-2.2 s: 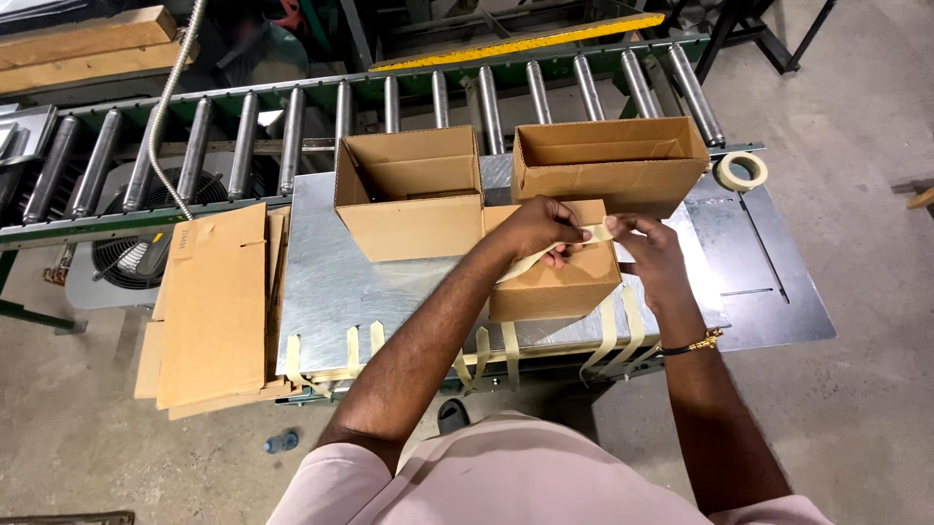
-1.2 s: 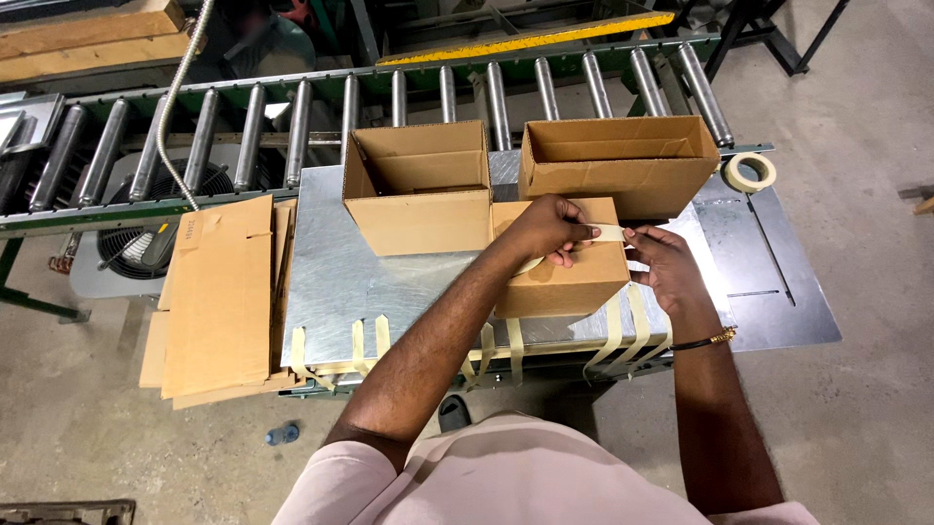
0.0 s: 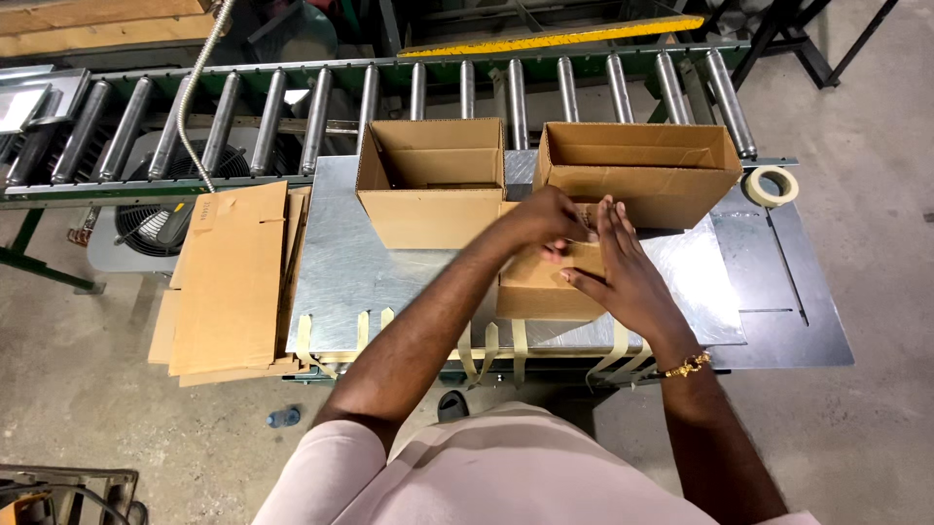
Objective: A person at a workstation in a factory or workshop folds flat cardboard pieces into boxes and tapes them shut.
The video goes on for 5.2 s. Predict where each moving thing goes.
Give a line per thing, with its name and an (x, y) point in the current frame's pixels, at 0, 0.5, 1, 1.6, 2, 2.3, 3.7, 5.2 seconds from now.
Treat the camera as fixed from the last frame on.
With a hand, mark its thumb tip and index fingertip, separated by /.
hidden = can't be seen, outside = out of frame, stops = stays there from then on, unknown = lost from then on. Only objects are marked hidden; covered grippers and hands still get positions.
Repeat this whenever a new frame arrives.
small brown cardboard box: (560, 265) (552, 258) (550, 254) (565, 263) (559, 273) (619, 305) (360, 160) (447, 174)
wide pale cardboard box: (432, 184) (432, 184) (432, 184) (432, 184) (432, 184) (432, 184) (432, 184) (435, 219)
long deep brown cardboard box: (636, 172) (636, 172) (636, 172) (636, 172) (636, 172) (636, 172) (636, 172) (609, 192)
strip of masking tape: (572, 242) (545, 240) (546, 241) (562, 244) (553, 232) hidden hidden hidden
left hand: (591, 235)/(582, 236) (518, 238)/(511, 232) (515, 238)/(497, 235) (498, 237)/(491, 254) (478, 255)/(486, 242) (482, 394)/(485, 280) (365, 166)/(361, 186) (409, 229)/(364, 189)
right hand: (562, 279)/(599, 208) (566, 274)/(566, 223) (567, 272)/(565, 226) (603, 280)/(627, 224) (610, 301)/(613, 266) (704, 279)/(638, 242) (448, 174)/(476, 168) (658, 236)/(662, 198)

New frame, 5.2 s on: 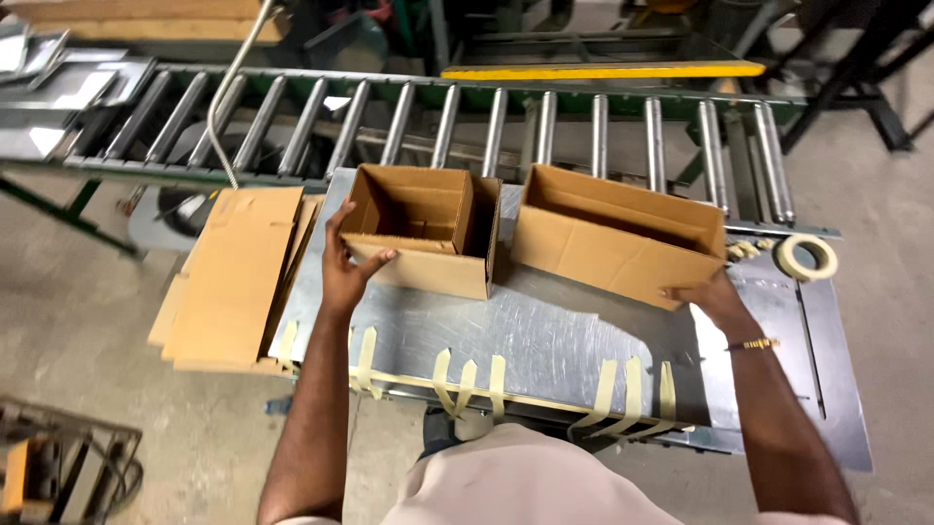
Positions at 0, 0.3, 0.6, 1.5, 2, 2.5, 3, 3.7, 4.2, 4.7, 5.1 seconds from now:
small brown cardboard box: (409, 211) (409, 211) (409, 211) (409, 211) (409, 211) (409, 211) (409, 211) (415, 239) (669, 234) (712, 213) (712, 213)
wide pale cardboard box: (420, 245) (427, 232) (411, 243) (428, 252) (428, 252) (424, 257) (436, 252) (440, 253) (658, 259) (706, 234) (706, 234)
long deep brown cardboard box: (617, 238) (727, 178) (689, 165) (418, 121) (367, 128) (328, 125) (403, 177) (413, 176) (708, 172) (752, 167) (752, 167)
left hand: (393, 252)/(353, 206) (422, 256)/(370, 222) (535, 293)/(474, 196) (254, 190)/(159, 38) (223, 200)/(137, 58) (211, 182)/(135, 21) (375, 221)/(403, 122) (425, 294)/(383, 241) (611, 278)/(587, 228) (562, 274)/(544, 239) (296, 302)/(292, 303)
right hand: (660, 294)/(671, 253) (744, 280)/(770, 252) (738, 281)/(767, 220) (498, 238)/(505, 195) (497, 229)/(494, 220) (460, 256)/(501, 181) (458, 251)/(492, 191) (472, 295)/(508, 247) (674, 278)/(725, 245) (734, 290)/(761, 282) (511, 510)/outside

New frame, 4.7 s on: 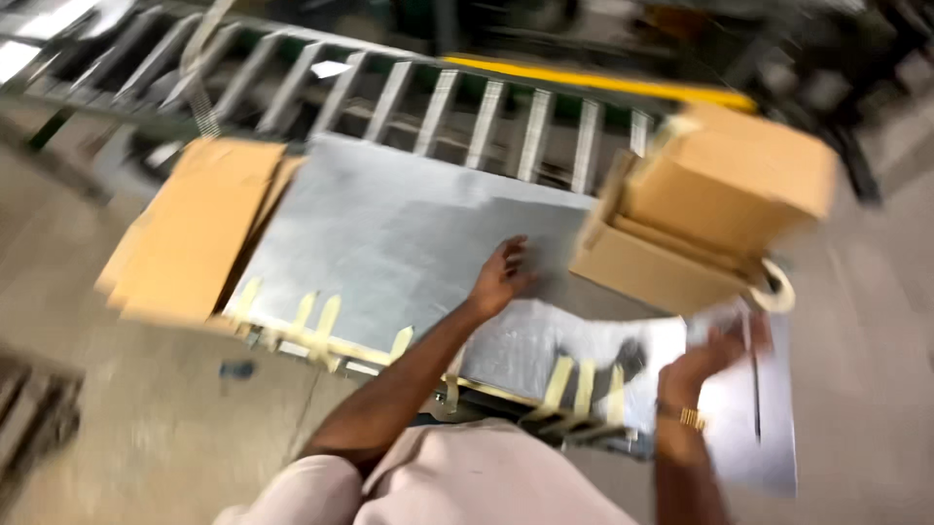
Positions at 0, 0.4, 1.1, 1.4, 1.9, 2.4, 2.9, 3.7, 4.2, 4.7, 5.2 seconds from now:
long narrow brown cardboard box: (197, 230) (197, 230) (197, 234) (191, 230) (224, 217) (409, 233) (446, 234) (437, 241) (430, 239) (421, 239) (434, 245)
strip of masking tape: (616, 394) (616, 394) (616, 394) (616, 394) (616, 394) (616, 394) (616, 394) (616, 394) (619, 404) (618, 407) (500, 211)
left hand: (532, 271)/(520, 234) (261, 261)/(257, 262) (170, 279)/(143, 311) (159, 284)/(152, 299) (120, 238)/(121, 232) (341, 234)/(314, 172) (376, 215)/(354, 179) (400, 214)/(403, 199) (392, 209)/(400, 199) stops
right hand: (691, 306)/(717, 302) (432, 474)/(447, 493) (220, 259)/(219, 236) (273, 267)/(274, 251) (358, 230)/(407, 193) (551, 246)/(566, 203) (535, 239)/(557, 209) (604, 390)/(600, 386) (606, 436)/(608, 430) (625, 418)/(631, 437) (519, 229)/(503, 207)

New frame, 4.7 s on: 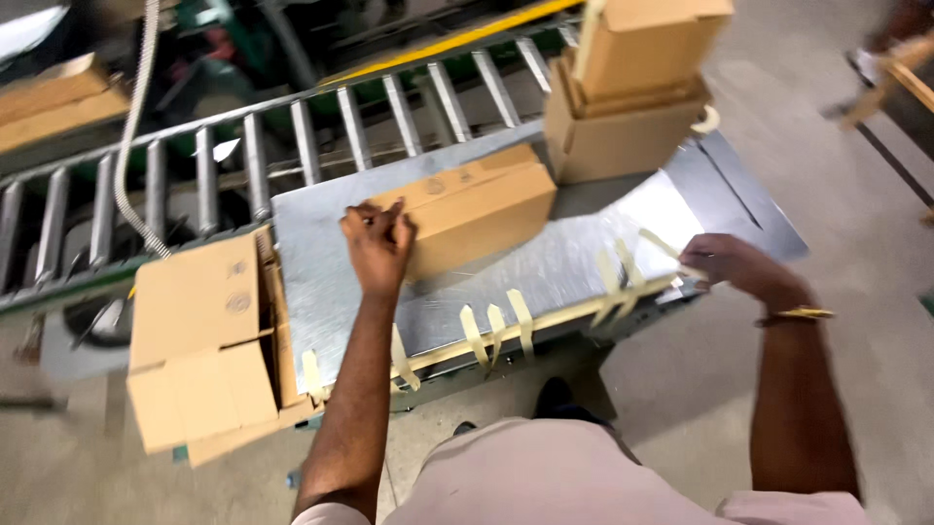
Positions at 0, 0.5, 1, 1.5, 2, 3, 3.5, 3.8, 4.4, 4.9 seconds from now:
strip of masking tape: (671, 255) (513, 147) (454, 184) (462, 185) (466, 185) (450, 196) (447, 196) (454, 194) (479, 188) (482, 192)
left hand: (402, 216)/(400, 199) (401, 216)/(401, 201) (384, 207)/(385, 202) (409, 194)/(410, 189) (437, 198)/(435, 171) (378, 224)/(364, 220) (368, 228)/(350, 241) (428, 225)/(408, 213) (428, 229)/(410, 211) (428, 235)/(410, 213)
right hand: (685, 257)/(697, 268) (545, 146)/(521, 138) (472, 172)/(446, 176) (476, 180)/(457, 181) (479, 182)/(462, 181) (466, 182)/(445, 172) (463, 184)/(444, 174) (464, 186)/(447, 176) (533, 164)/(520, 142) (539, 167)/(549, 150)

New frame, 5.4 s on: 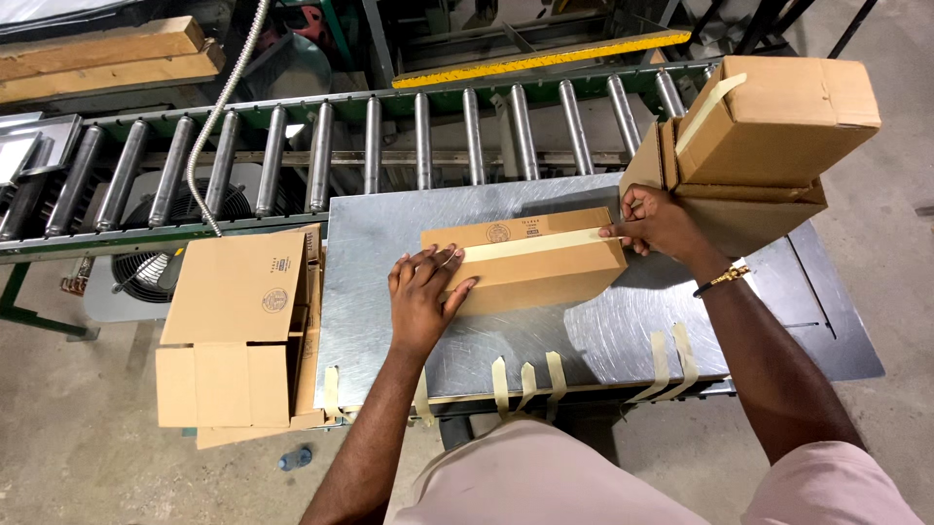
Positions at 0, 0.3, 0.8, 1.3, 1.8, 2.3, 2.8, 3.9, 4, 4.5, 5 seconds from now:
long narrow brown cardboard box: (522, 261) (521, 274) (519, 279) (519, 278) (515, 279) (505, 276) (527, 279) (521, 210) stops
pale cardboard box with printed stamp: (232, 330) (232, 330) (232, 330) (232, 330) (232, 330) (232, 330) (232, 330) (232, 330) (236, 334) (217, 331) (420, 426)
strip of masking tape: (534, 245) (532, 261) (526, 267) (519, 265) (515, 261) (504, 258) hidden hidden hidden hidden hidden
left hand: (474, 283)/(461, 255) (465, 288)/(459, 259) (461, 291)/(456, 262) (446, 284)/(414, 250) (434, 288)/(411, 258) (420, 283)/(404, 264) (405, 279)/(426, 268) (358, 245)/(348, 251) (325, 282)/(280, 278) (226, 360)/(223, 348) (259, 388)/(263, 357)
right hand: (602, 234)/(624, 220) (608, 251)/(622, 250) (606, 271)/(625, 267) (618, 279)/(616, 274) (605, 302)/(617, 270) (571, 317)/(606, 262) (657, 243)/(610, 255) (632, 243)/(619, 238) (610, 261)/(606, 260) (498, 302)/(489, 289) (570, 499)/(522, 369)

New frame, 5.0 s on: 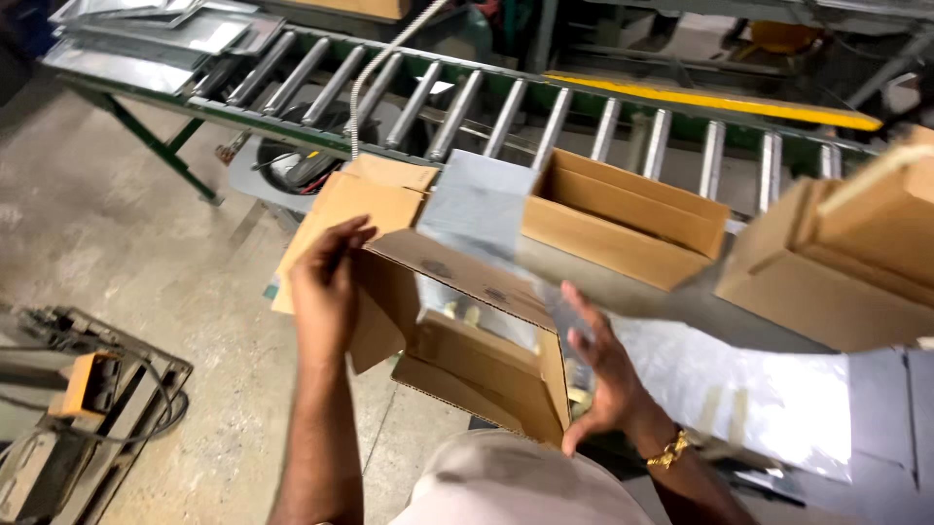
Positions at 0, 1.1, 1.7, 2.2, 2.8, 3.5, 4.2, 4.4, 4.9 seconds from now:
pale cardboard box with printed stamp: (460, 335) (645, 303) (646, 303) (643, 300) (643, 296) (646, 305) (646, 307) (644, 304) (649, 312)
strip of masking tape: (535, 360) (535, 360) (535, 360) (535, 360) (535, 360) (527, 372) (296, 386) (480, 321) (678, 288)
left hand: (351, 246)/(364, 223) (561, 230)/(544, 223) (612, 275)/(605, 239) (567, 248)/(605, 244) (529, 285)/(528, 289) (520, 374)/(514, 378) (285, 380)/(280, 384) (459, 317)/(447, 298) (706, 301)/(714, 300)
right hand: (564, 458)/(569, 323) (753, 328)/(742, 288) (694, 303)/(718, 297) (739, 398)/(693, 307) (711, 309)/(710, 286) (707, 306)/(704, 294) (704, 307)/(700, 296) (703, 309)/(699, 299) (713, 316)/(731, 303)

